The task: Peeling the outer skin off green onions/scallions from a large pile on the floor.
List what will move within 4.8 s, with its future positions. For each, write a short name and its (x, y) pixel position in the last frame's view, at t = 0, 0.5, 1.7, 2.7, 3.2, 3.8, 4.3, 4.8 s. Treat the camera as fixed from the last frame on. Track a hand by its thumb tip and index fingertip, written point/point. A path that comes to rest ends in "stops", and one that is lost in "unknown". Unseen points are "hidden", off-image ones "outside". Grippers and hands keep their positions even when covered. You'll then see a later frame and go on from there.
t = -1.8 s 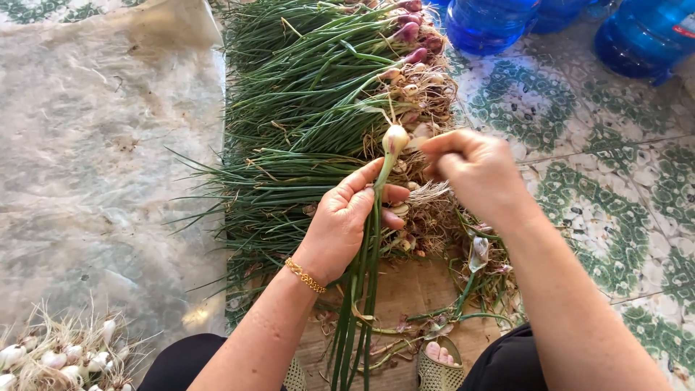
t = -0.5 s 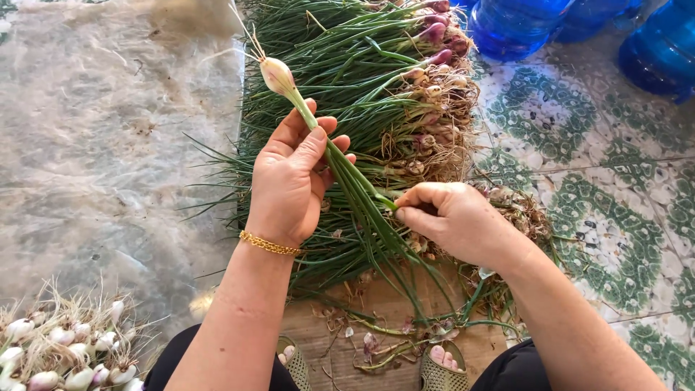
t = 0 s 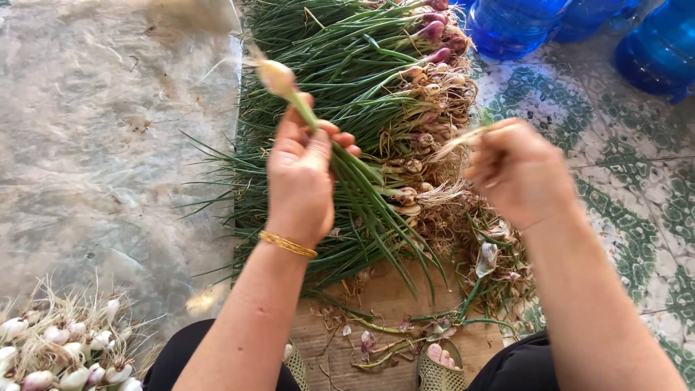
green onion with small pale bulb: (345, 168) (307, 167) (280, 154) (186, 140) hidden hidden hidden hidden
green onion with large white bulb: hidden (347, 193) (347, 193) (347, 193) (347, 193) (349, 188) (323, 176) (389, 197)
left hand: (322, 129)/(310, 96) (263, 110)/(261, 66) (213, 93)/(204, 65) (65, 95)/(21, 72) unknown
right hand: (485, 141)/(495, 139) (530, 170)/(546, 184) (531, 178)/(546, 164) (406, 217)/(396, 215) (421, 184)/(415, 183) (415, 204)/(419, 186) (397, 177)/(401, 173) (465, 176)/(465, 178)

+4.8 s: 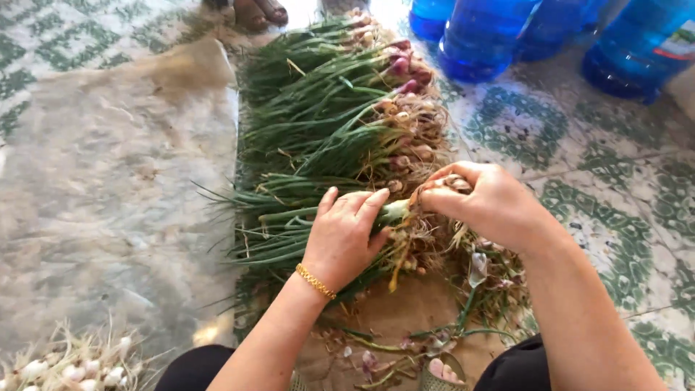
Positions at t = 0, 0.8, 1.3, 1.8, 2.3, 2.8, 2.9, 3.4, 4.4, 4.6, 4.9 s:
green onion with large white bulb: (347, 220) (338, 213) (335, 225) (343, 227) (348, 226) (348, 234) (346, 235) (356, 234) (358, 234) (358, 227) (355, 228)
left hand: (387, 230)/(386, 191) (364, 212)/(361, 201) (374, 217)/(366, 198) (377, 219)/(367, 201) (382, 220)/(374, 200) (382, 224)/(376, 208) (381, 228)/(376, 211) (385, 216)/(383, 185) (387, 218)/(381, 191) (385, 216)/(379, 187) (386, 218)/(379, 185)
right hand: (421, 197)/(427, 199) (416, 168)/(408, 174) (404, 202)/(428, 190) (410, 183)/(414, 195) (402, 193)/(409, 188) (431, 168)/(431, 178) (462, 160)/(465, 168) (392, 198)/(396, 196) (405, 188)/(403, 189) (418, 181)/(412, 178) (398, 191)/(396, 190)

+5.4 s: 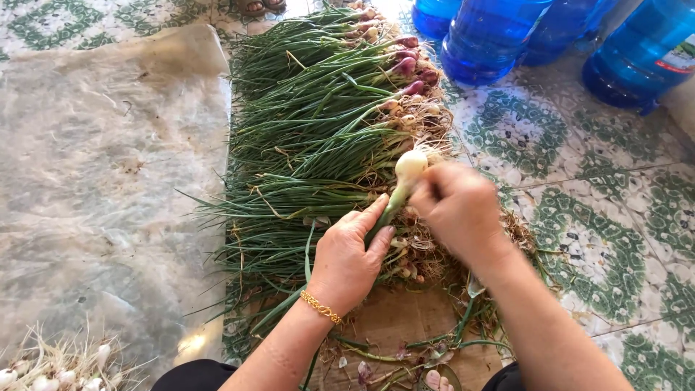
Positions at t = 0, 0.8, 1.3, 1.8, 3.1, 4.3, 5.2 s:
green onion with large white bulb: (366, 241) (369, 254) (365, 256) (370, 251) (369, 260) (276, 179) (319, 182)
left hand: (389, 231)/(386, 196) (386, 220)/(385, 191) (382, 228)/(383, 198) (397, 228)/(382, 184) (374, 221)/(394, 202) (236, 134)/(200, 129) (295, 157)/(276, 136)
right hand: (425, 186)/(423, 191) (409, 189)/(407, 194) (446, 175)/(446, 180) (427, 202)/(405, 191) (567, 140)/(570, 139) (320, 264)/(333, 239) (357, 211)/(359, 189)

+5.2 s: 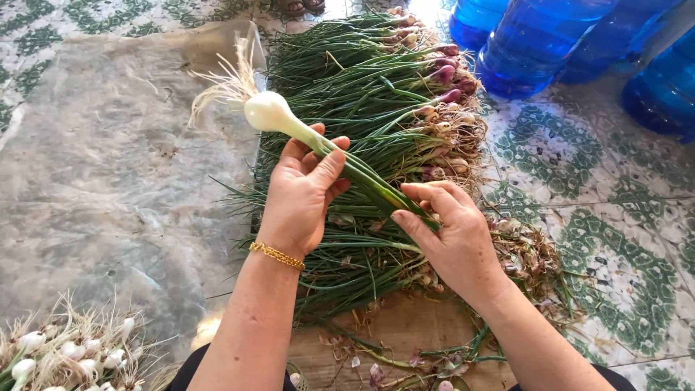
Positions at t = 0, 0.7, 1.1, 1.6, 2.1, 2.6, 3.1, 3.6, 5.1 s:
green onion with large white bulb: (364, 179) (383, 201) (378, 194) (284, 148) (297, 159) (299, 161) (319, 182) (280, 146) (300, 139)
left hand: (344, 152)/(324, 131) (386, 180)/(372, 157) (380, 172)/(369, 161) (242, 131)/(225, 103) (234, 143)/(222, 97) (241, 145)/(231, 96) (283, 156)/(277, 102) (232, 131)/(204, 102) (217, 127)/(202, 119)
right hand: (399, 211)/(402, 189) (419, 199)/(408, 192) (446, 187)/(432, 183) (600, 186)/(594, 186) (477, 182)/(470, 166) (436, 196)/(427, 187) (488, 171)/(479, 168) (571, 172)/(570, 151) (464, 180)/(463, 172)

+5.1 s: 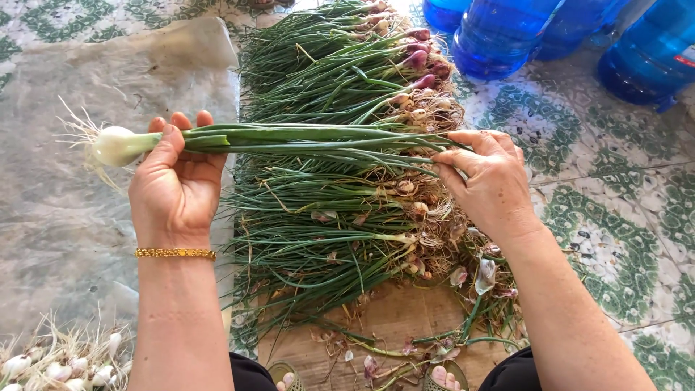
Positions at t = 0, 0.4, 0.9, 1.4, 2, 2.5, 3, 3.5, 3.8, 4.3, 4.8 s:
green onion with slender bulb: (350, 237) (350, 237) (353, 241) (359, 237) (371, 215) (382, 204) (377, 204) (393, 211) (391, 228) (366, 235) (379, 249)
right hand: (438, 167)/(436, 159) (475, 143)/(474, 163) (403, 241)/(402, 234) (417, 246)/(412, 237) (445, 213)/(440, 195) (422, 195)/(424, 189) (422, 209)/(410, 213) (457, 153)/(459, 134) (420, 165)/(428, 165) (446, 166)/(435, 158) (406, 181)/(403, 184)

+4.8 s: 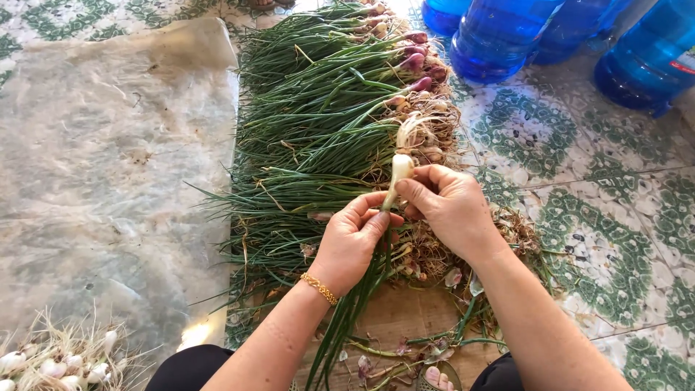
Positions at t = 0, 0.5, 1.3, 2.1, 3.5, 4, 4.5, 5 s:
green onion with slender bulb: (375, 250) (362, 250) (370, 246) (360, 242) hidden hidden hidden hidden
green onion with brown-skinned bulb: (345, 195) (345, 195) (345, 195) (345, 195) (345, 195) (351, 191) (321, 172) (354, 201)
left hand: (387, 212)/(394, 198) (387, 209)/(389, 193) (388, 219)/(392, 202) (362, 192)/(377, 184) unknown
right hand: (402, 181)/(399, 185) (477, 146)/(471, 151) (388, 192)/(388, 203) (480, 181)/(479, 163) (448, 195)/(450, 189) (402, 198)/(407, 179) (393, 184)/(390, 156) (440, 189)/(435, 145)

